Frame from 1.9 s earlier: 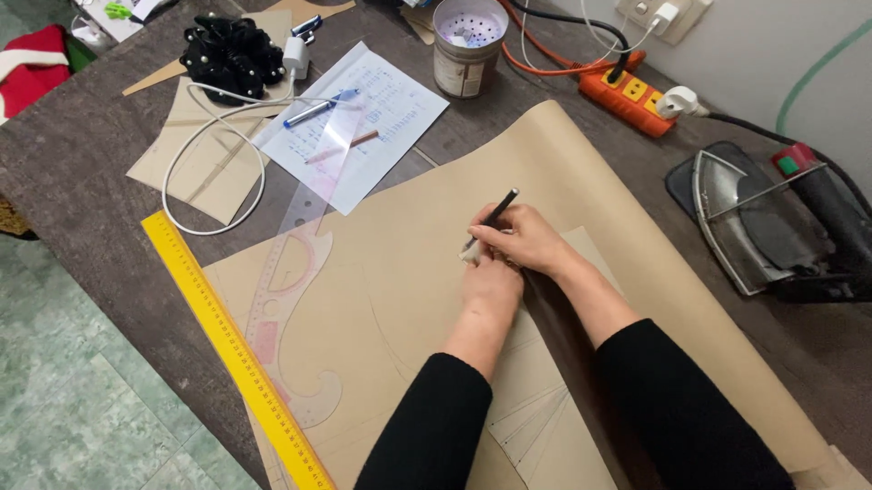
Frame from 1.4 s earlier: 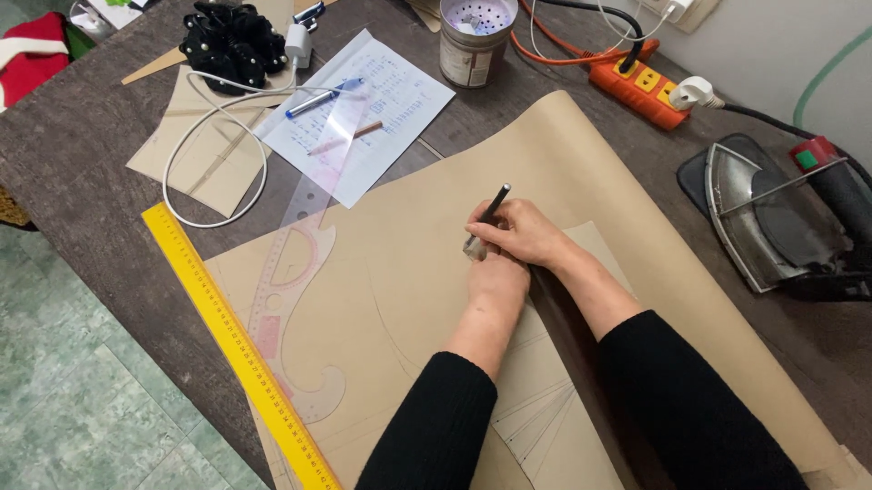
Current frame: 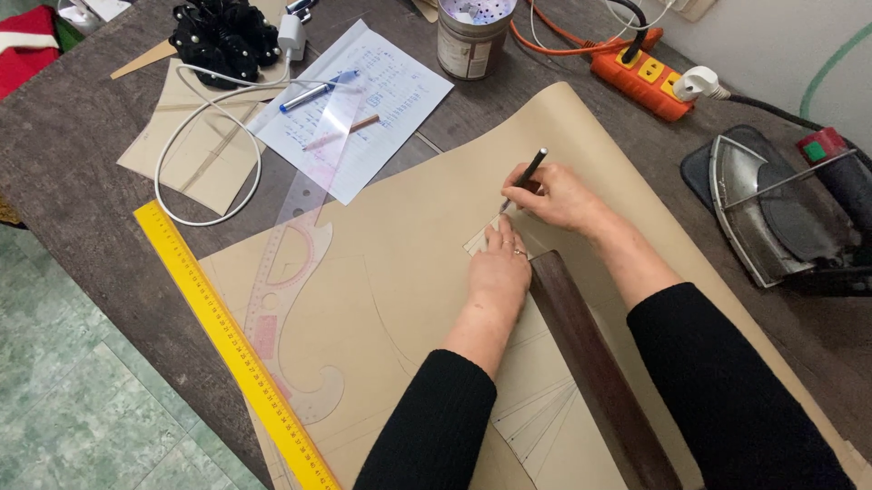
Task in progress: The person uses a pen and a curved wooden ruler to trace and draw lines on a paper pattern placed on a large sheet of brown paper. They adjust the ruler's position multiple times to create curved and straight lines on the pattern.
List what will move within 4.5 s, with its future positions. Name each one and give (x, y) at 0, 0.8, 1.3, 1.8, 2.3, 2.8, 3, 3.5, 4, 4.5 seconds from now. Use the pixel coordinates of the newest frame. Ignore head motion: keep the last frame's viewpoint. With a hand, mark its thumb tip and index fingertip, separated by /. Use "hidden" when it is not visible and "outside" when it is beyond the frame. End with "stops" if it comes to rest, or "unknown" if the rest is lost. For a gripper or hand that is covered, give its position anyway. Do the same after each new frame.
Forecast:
black pen: (525, 178) (510, 185) (534, 180) (540, 174) (556, 184) (555, 190) (554, 190) (566, 196) (593, 206) (591, 202)
left hand: (513, 257)/(512, 236) (516, 263)/(514, 251) (518, 252)/(515, 229) (519, 254)/(519, 230) (518, 256)/(520, 229) (525, 252)/(528, 227) (530, 253)/(538, 226) (533, 256)/(551, 232) (538, 262)/(566, 242) (524, 240)/(532, 237)
right hand: (505, 193)/(505, 192) (486, 196)/(483, 194) (514, 191)/(513, 188) (521, 183)/(520, 181) (535, 189)/(531, 188) (535, 190)/(531, 188) (534, 192)/(531, 189) (546, 203)/(544, 201) (573, 216)/(571, 216) (571, 213)/(572, 215)

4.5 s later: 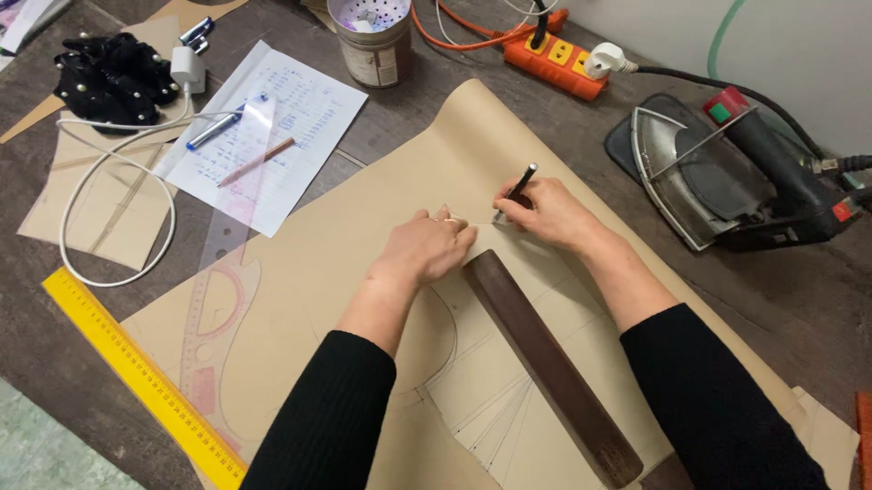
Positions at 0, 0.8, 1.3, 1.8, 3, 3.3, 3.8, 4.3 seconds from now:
black pen: (515, 193) (514, 193) (611, 139) (639, 223) (530, 193) (518, 195) (543, 185) (553, 186)
large partly rolled brown paper sheet: (398, 293) (398, 293) (398, 293) (414, 281) stops
left hand: (457, 241)/(468, 235) (540, 273)/(516, 253) (535, 265)/(526, 241) (531, 267)/(532, 235) (539, 267)/(529, 250) (540, 270)/(532, 255) (542, 266)/(537, 242) (541, 265)/(539, 239)
right hand: (498, 207)/(500, 209) (498, 205)/(495, 203) (596, 157)/(597, 171) (577, 181)/(583, 216) (511, 200)/(507, 201) (501, 202)/(496, 203) (527, 192)/(524, 192) (536, 191)/(531, 192)

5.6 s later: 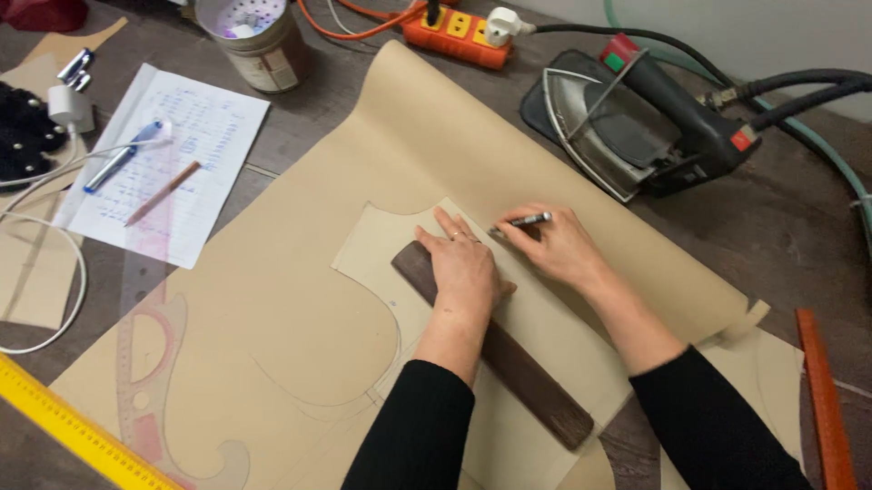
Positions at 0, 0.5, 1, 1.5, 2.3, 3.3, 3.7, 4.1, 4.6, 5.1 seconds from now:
black pen: (519, 223) (609, 300) (568, 257) (556, 254) (636, 326) (695, 380) (714, 398) (719, 402) (700, 389) (698, 392)
left hand: (512, 280)/(466, 224) (511, 291)/(460, 226) (560, 367)/(549, 314) (573, 381)/(560, 321) (578, 375)/(560, 322) (614, 419)/(602, 368) (611, 418)/(614, 375) (612, 420)/(612, 376) (607, 434)/(618, 378) (605, 441)/(623, 379)
right hand: (499, 229)/(497, 223) (587, 301)/(578, 298) (550, 260)/(543, 253) (538, 257)/(531, 252) (619, 327)/(608, 322) (672, 380)/(661, 371) (691, 396)/(679, 392) (696, 395)/(685, 387) (664, 383)/(666, 374) (665, 381)/(663, 376)

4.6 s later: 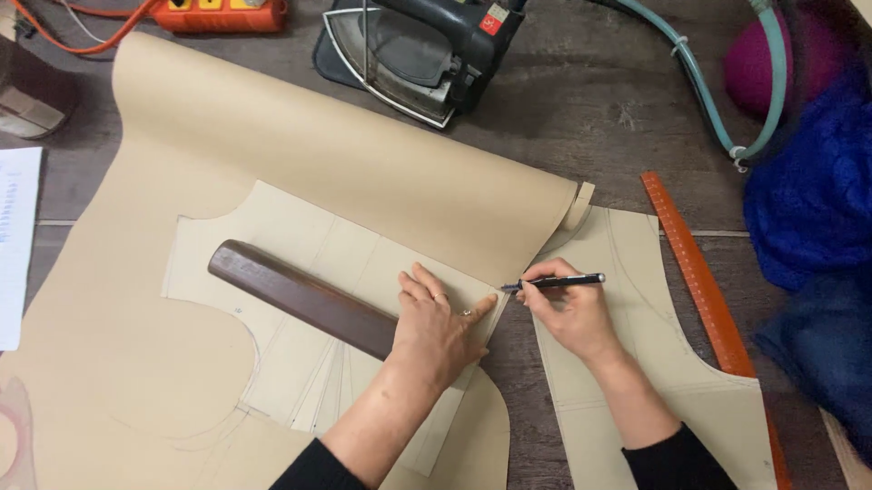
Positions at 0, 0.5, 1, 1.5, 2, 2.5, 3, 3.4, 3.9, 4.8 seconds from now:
black pen: (553, 283) (554, 287) (557, 284) (553, 295) (558, 295) (558, 287) (549, 286) (548, 284) (553, 282) (540, 357)
left hand: (487, 356)/(491, 299) (488, 363)/(496, 298) (486, 364)/(497, 298) (493, 362)/(497, 297) (492, 362)/(497, 295) (493, 364)/(499, 294) (490, 360)/(490, 293) (493, 358)/(489, 292) (493, 360)/(489, 292) (482, 362)/(462, 286)
right hand: (522, 289)/(520, 280) (524, 287)/(520, 283) (529, 282)/(522, 279) (525, 288)/(518, 287) (531, 291)/(524, 293) (528, 284)/(520, 280) (519, 286)/(513, 282) (517, 287)/(513, 282) (519, 283)/(514, 278) (521, 350)/(501, 326)

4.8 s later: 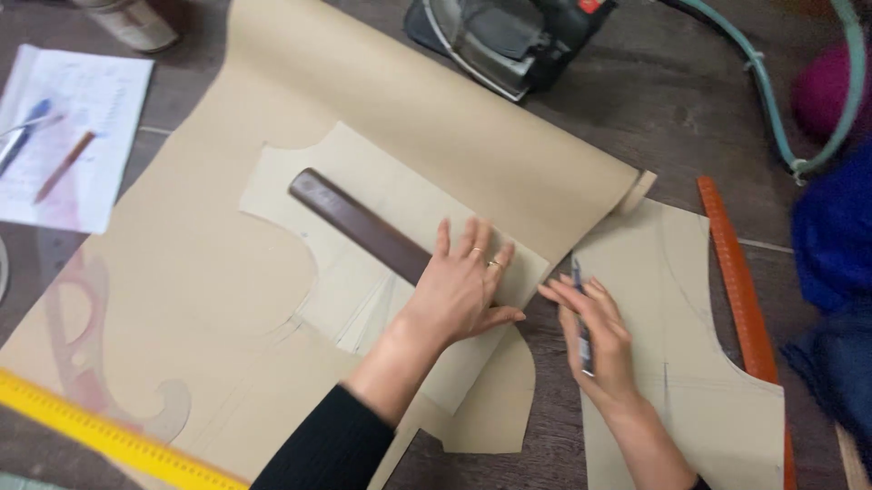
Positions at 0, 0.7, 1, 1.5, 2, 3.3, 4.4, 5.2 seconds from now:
black pen: (582, 316) (493, 432) (488, 436) (488, 436) (488, 436) (505, 419) (515, 387) (539, 348)
left hand: (521, 319)/(511, 249) (436, 390)/(450, 371) (432, 392)/(451, 370) (434, 393)/(452, 370) (433, 392)/(451, 371) (446, 397)/(452, 368) (461, 393)/(488, 337) (450, 378)/(475, 349)
right hand: (563, 309)/(550, 282) (470, 423)/(463, 418) (463, 428)/(460, 422) (463, 427)/(458, 423) (461, 427)/(458, 421) (478, 417)/(477, 419) (490, 392)/(486, 390) (519, 350)/(517, 351)

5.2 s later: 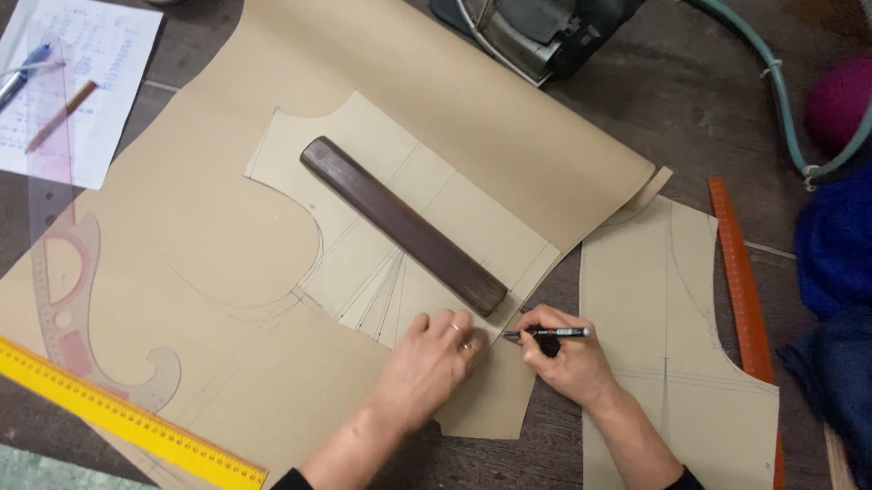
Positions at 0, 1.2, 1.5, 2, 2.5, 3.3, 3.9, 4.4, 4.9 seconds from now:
black pen: (545, 333) (582, 281) (582, 285) (610, 246) (609, 250) (621, 251) (584, 316) (574, 321) (572, 320)
left hand: (451, 360)/(478, 333) (501, 320)/(500, 319) (522, 299)/(534, 273) (518, 289)/(538, 265) (521, 281)/(543, 261) (527, 279)/(546, 259) (515, 349)/(514, 332) (496, 354)/(507, 330) (498, 355)/(507, 331)
right hand: (525, 334)/(522, 335) (556, 284)/(555, 280) (556, 286)/(553, 283) (582, 250)/(580, 247) (580, 249)/(579, 248) (593, 243)/(589, 241) (553, 310)/(547, 310) (545, 316)/(539, 318) (542, 315)/(537, 316)

